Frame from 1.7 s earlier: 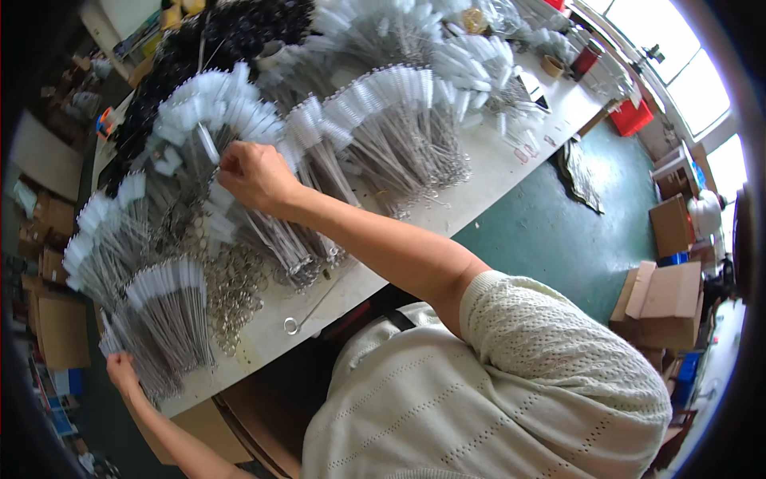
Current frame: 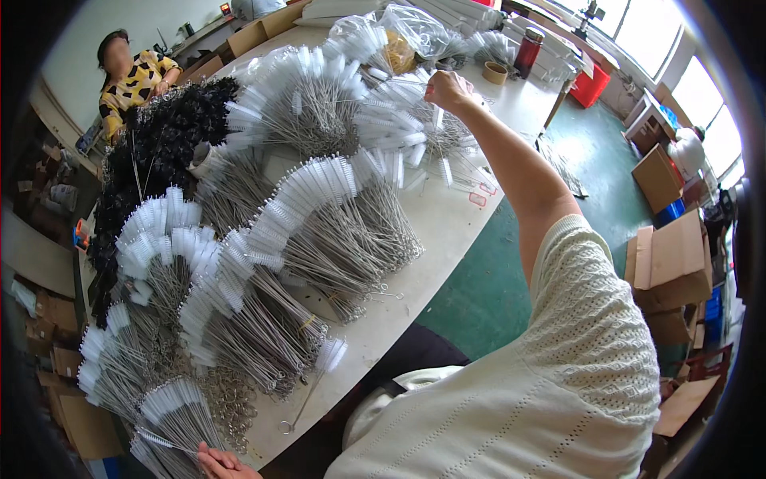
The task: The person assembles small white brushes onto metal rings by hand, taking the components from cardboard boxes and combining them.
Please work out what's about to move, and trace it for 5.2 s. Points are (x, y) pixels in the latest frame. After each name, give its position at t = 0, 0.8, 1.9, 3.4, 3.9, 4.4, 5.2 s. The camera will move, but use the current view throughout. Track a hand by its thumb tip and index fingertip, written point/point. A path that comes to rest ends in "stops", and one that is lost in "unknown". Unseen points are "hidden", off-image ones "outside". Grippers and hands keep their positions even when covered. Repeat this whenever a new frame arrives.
metal ring with white brushes: (311, 388) (311, 388) hidden (338, 353) (335, 392) (327, 402) (333, 404)
bunch of white wire brushes: (438, 110) (403, 10) (232, 373) (382, 311) (341, 366) (329, 408) (291, 433)
few thin white wire brushes: (177, 447) (191, 438) hidden hidden hidden hidden hidden
left hand: (194, 459)/(206, 444) (209, 453)/(211, 441) (261, 365)/(250, 353) (302, 429)/(290, 428) (285, 430)/(279, 436) (274, 439)/(269, 432) (275, 445)/(255, 435)
right hand: (428, 99)/(430, 93) (381, 23)/(384, 20) (237, 389)/(218, 365) (366, 378)/(367, 374) (316, 416)/(315, 413) (311, 432)/(305, 429) (285, 435)/(287, 433)

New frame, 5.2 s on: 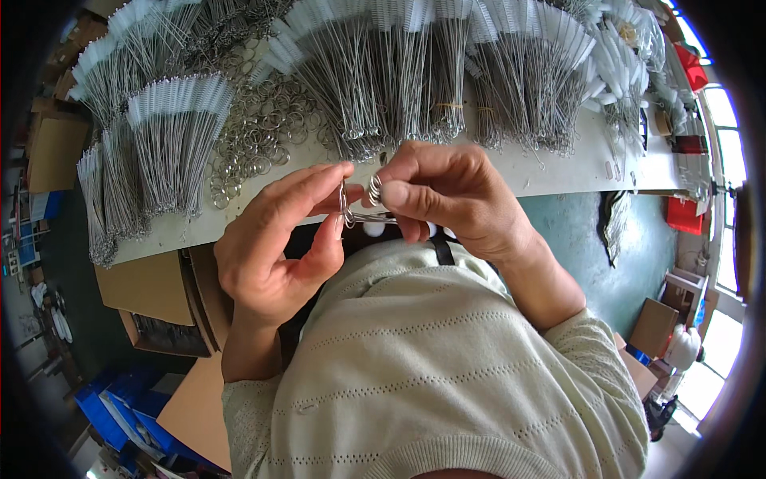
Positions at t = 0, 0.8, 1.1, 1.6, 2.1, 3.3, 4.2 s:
metal ring with white brushes: (359, 217) (344, 214) (344, 202) (350, 208) (338, 202) (238, 342) hidden
bunch of white wire brushes: (389, 199) (356, 205) (351, 174) (355, 183) (354, 185) hidden hidden
left hand: (335, 204)/(335, 165) (313, 193)/(320, 139) (312, 191)/(318, 141) (322, 191)/(328, 147) (324, 174)/(327, 172) (249, 286)/(251, 287) (110, 86)/(115, 79)
right hand: (383, 195)/(371, 198) (362, 199)/(352, 200) (361, 177)/(351, 177) (368, 181)/(358, 177) (362, 185)/(359, 185) (349, 202)/(356, 200) (353, 212)/(354, 206)

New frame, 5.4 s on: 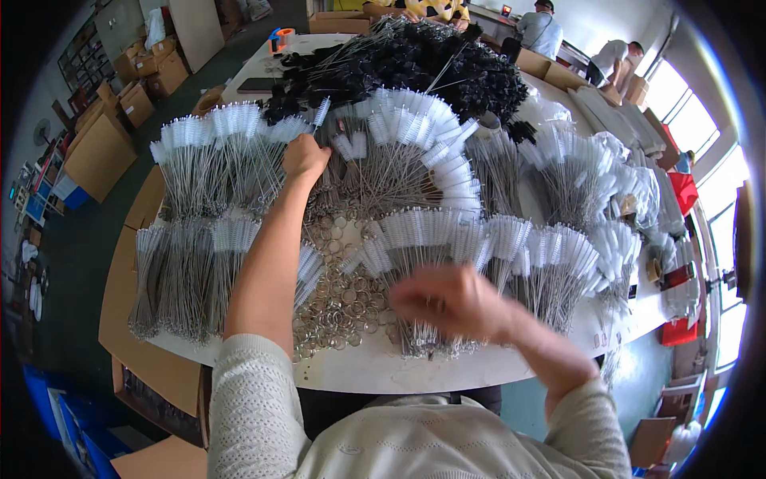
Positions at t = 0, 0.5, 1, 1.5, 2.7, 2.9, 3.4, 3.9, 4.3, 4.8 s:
bunch of white wire brushes: hidden hidden (496, 123) (496, 140) (598, 141) (629, 123) (454, 244) (444, 387) (572, 326) (474, 414)
few thin white wire brushes: (316, 129) (315, 143) (301, 148) (297, 149) (272, 129) (278, 144) (415, 256) hidden hidden hidden
left hand: (327, 150)/(311, 150) (320, 159)/(308, 167) (304, 156)/(300, 167) (297, 157)/(298, 162) (269, 141)/(271, 140) (276, 158)/(285, 161) (428, 289)/(435, 270) (457, 357)/(468, 350) (428, 385)/(435, 377) (427, 409)/(430, 400)
right hand: (403, 301)/(396, 298) (363, 166)/(371, 157) (491, 132)/(493, 129) (489, 160)/(497, 154) (589, 147)/(592, 146) (615, 124)/(607, 125) (446, 260)/(428, 261) (485, 307)/(460, 306) (510, 362)/(513, 360) (438, 407)/(435, 416)

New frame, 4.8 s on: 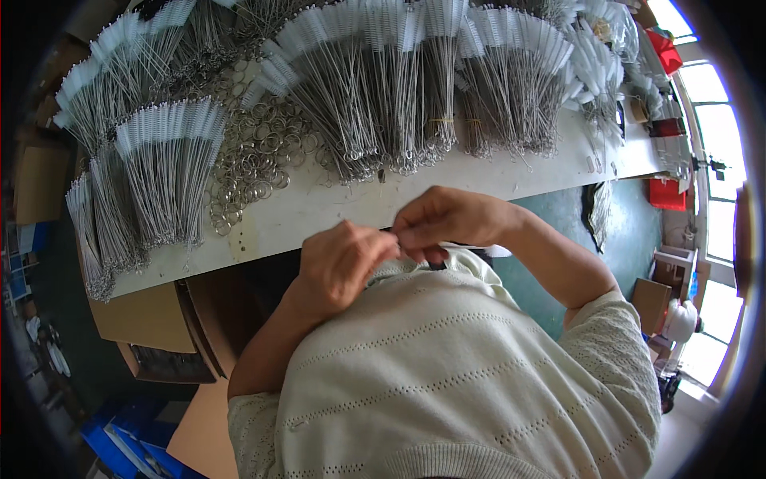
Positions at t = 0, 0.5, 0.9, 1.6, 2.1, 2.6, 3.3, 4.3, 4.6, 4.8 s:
bunch of white wire brushes: (455, 245) (477, 197) (372, 179) (418, 184) (332, 206) (409, 191) stops
metal ring: hidden (277, 179) (278, 166) (327, 209) (314, 204) (328, 219) stops
bunch of white wire brushes: hidden hidden hidden hidden hidden hidden (331, 16) (499, 12) (649, 52) (624, 76)
few thin white wire brushes: hidden hidden hidden hidden hidden hidden (108, 127) (72, 199) (57, 175) (74, 176)
left hand: (390, 247)/(387, 233) (278, 190)/(273, 182) (265, 155)/(272, 159) (324, 217)/(322, 173) (303, 215)/(301, 171) (181, 172)/(172, 177) (128, 144)/(132, 144) (88, 205)/(91, 206) (67, 196)/(67, 191) (79, 207)/(87, 204)
right hand: (402, 242)/(403, 257) (416, 208)/(412, 203) (360, 187)/(349, 181) (361, 232)/(348, 214) (340, 207)/(330, 209) (351, 229)/(333, 219) (336, 30)/(335, 31) (508, 36)/(508, 31) (640, 51)/(627, 41) (623, 84)/(617, 78)

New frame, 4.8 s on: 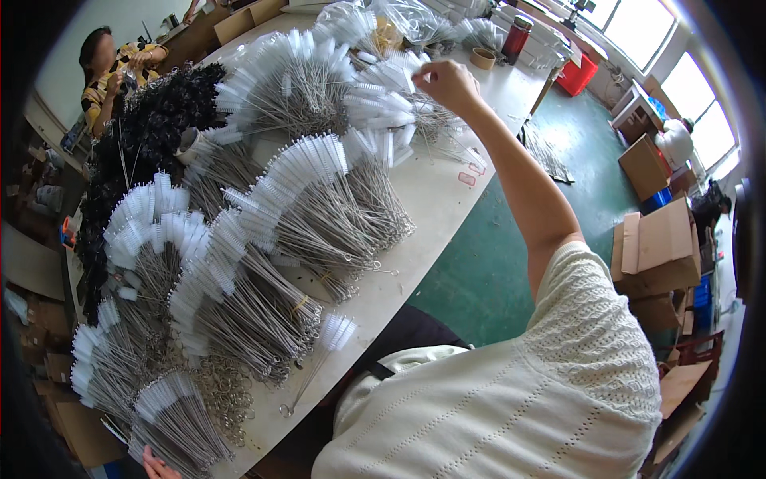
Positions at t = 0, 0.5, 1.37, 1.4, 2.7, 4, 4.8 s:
bunch of white wire brushes: (317, 364) (317, 364) (317, 364) (317, 364) (317, 364) (292, 426) (284, 430)
metal ring: (285, 410) (285, 410) (285, 410) (285, 410) (285, 410) (274, 428) (273, 427)
bunch of white wire brushes: (419, 72) (423, 81) (227, 239) (216, 282) (374, 377) (320, 421) (288, 419)
few thin white wire brushes: (129, 441) (154, 438) (223, 314) (228, 321) hidden hidden hidden
left hand: (145, 458)/(149, 453) (170, 452)/(178, 444) (232, 361)/(223, 337) (243, 348)/(233, 325) (344, 388)/(331, 381) (281, 428)/(266, 414) (271, 420)/(262, 409)
right hand: (423, 81)/(417, 80) (421, 94)/(422, 89) (236, 221)/(228, 246) (228, 278)/(218, 289) (344, 385)/(353, 389) (315, 424)/(316, 424) (288, 420)/(285, 415)

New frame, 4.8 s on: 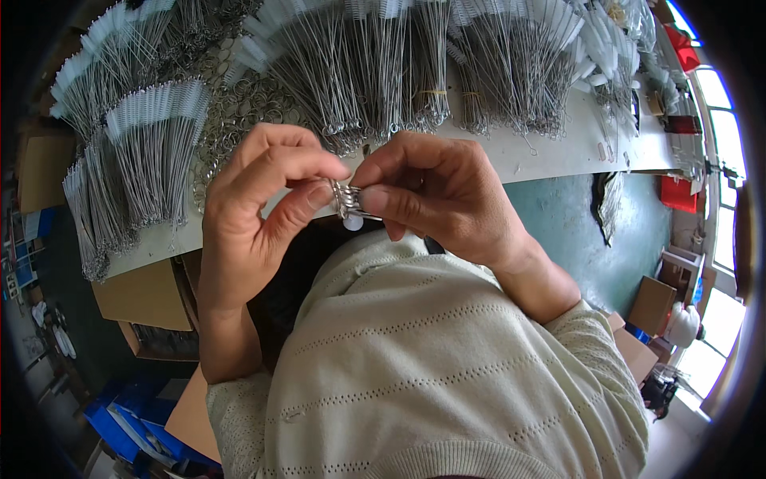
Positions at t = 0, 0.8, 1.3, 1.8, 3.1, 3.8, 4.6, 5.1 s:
bunch of white wire brushes: (351, 211) (307, 215) (194, 311) (231, 264) hidden hidden hidden hidden
metal ring: (337, 195) (264, 201) (164, 321) hidden hidden hidden hidden hidden
bunch of white wire brushes: (361, 199) (297, 211) hidden hidden hidden hidden hidden hidden
few thin white wire brushes: hidden hidden hidden hidden (101, 27) outside stops
left hand: (332, 184)/(331, 159) (249, 186)/(272, 185) (151, 303)/(168, 301) (256, 249)/(255, 244) (106, 32)/(107, 31) (194, 9)/(189, 15) (187, 11)/(181, 17) (186, 11)/(180, 19)
right hand: (364, 200)/(358, 191) (308, 217)/(309, 207) (320, 219)/(324, 213) (323, 226)/(326, 224) (386, 176)/(381, 180) outside outside outside

